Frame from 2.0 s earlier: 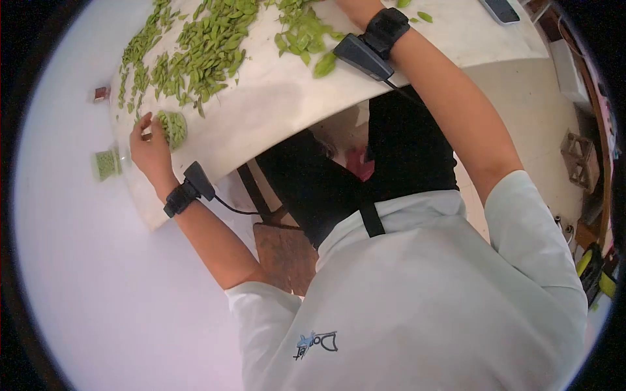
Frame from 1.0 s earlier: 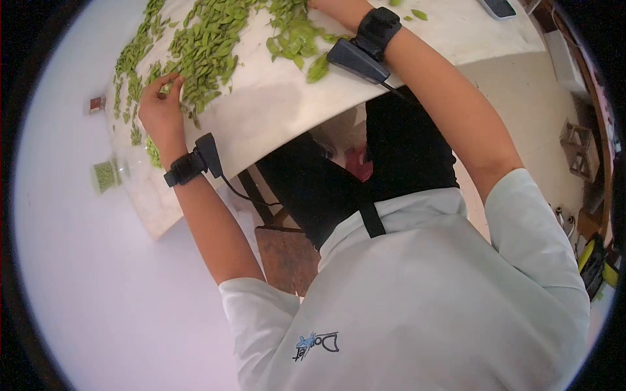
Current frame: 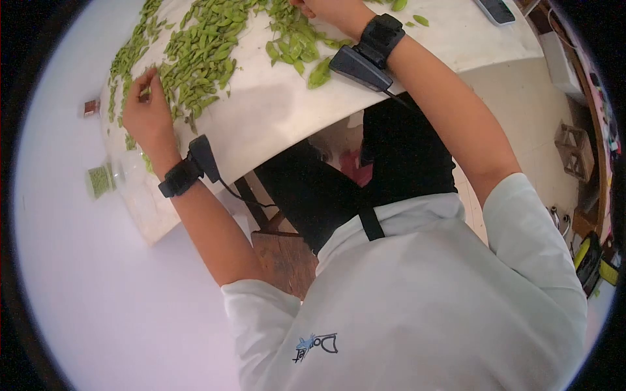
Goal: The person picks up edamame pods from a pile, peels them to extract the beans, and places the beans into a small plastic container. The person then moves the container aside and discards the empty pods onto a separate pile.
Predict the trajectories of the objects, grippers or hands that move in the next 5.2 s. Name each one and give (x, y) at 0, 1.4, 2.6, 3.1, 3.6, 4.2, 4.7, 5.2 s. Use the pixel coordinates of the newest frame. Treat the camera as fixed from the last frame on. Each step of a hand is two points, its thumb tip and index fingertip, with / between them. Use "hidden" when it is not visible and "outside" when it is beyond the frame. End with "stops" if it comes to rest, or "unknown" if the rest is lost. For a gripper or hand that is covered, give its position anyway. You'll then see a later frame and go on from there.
green edamame pod: (154, 68) hidden hidden hidden hidden hidden hidden (270, 29)
left hand: (162, 74)/(157, 69) (258, 8)/(252, 2) (273, 15)/(275, 17) (246, 4)/outside (245, 2)/(260, 2) (245, 7)/outside (243, 3)/outside (242, 5)/(263, 11)
right hand: outside outside/(270, 15) outside outside outside outside/(260, 3) (261, 1)/(264, 5) (256, 9)/outside

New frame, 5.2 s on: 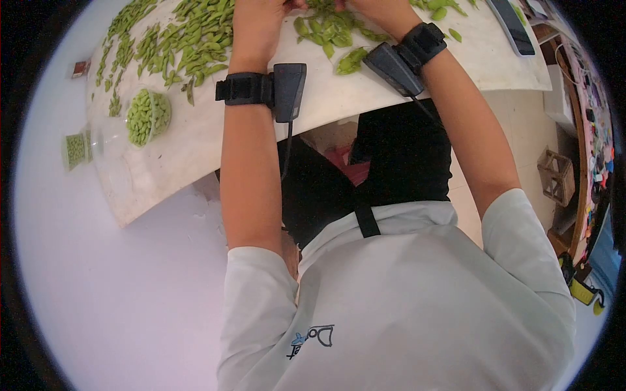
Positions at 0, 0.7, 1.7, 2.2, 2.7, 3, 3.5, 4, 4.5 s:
left hand: outside outside outside (138, 109)/(134, 107) (189, 44)/(187, 33) (196, 49)/(189, 39) (193, 52)/(190, 47) (180, 45)/(179, 38) (206, 33)/(200, 31)

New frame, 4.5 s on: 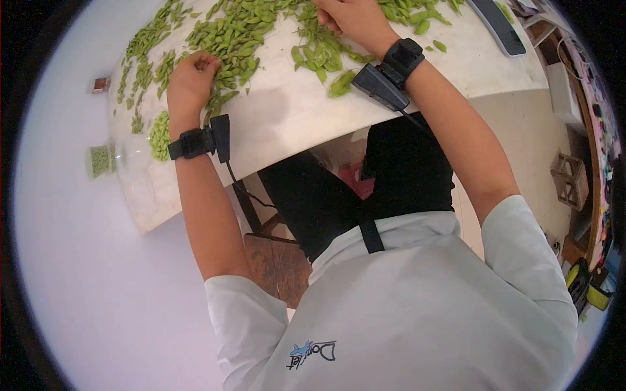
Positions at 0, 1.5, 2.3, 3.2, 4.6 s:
green edamame pod: (214, 62) (291, 20) (289, 36) hidden hidden
left hand: (216, 63)/(211, 61) (279, 1)/outside (274, 4)/(289, 14) (288, 8)/(294, 14) (272, 4)/(283, 17)
right hand: outside (292, 5)/(295, 13) (289, 22)/(306, 27) outside/(309, 15) outside

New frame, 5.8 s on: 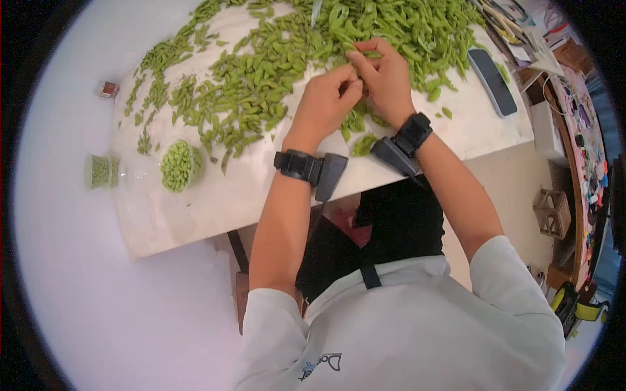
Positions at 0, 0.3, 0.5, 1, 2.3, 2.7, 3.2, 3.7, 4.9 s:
green edamame pod: (364, 55) (376, 41) (371, 41) (360, 40) (334, 66) (338, 60) (342, 63) (349, 73) (346, 72)
left hand: (356, 85)/(348, 91) (359, 97)/(351, 102) (343, 77)/(339, 82) (346, 8)/outside (332, 58)/(330, 67) (326, 52)/(332, 58) (331, 56)/(339, 52) (333, 58)/(343, 61) (332, 60)/(339, 56)
right hand: (349, 55)/(355, 50) (368, 45)/(371, 44) (367, 44)/(369, 43) (367, 44)/(361, 45) (341, 65)/(341, 72) (346, 62)/(346, 65) (347, 62)/(345, 58) (346, 62)/(337, 59) (345, 65)/(346, 65)

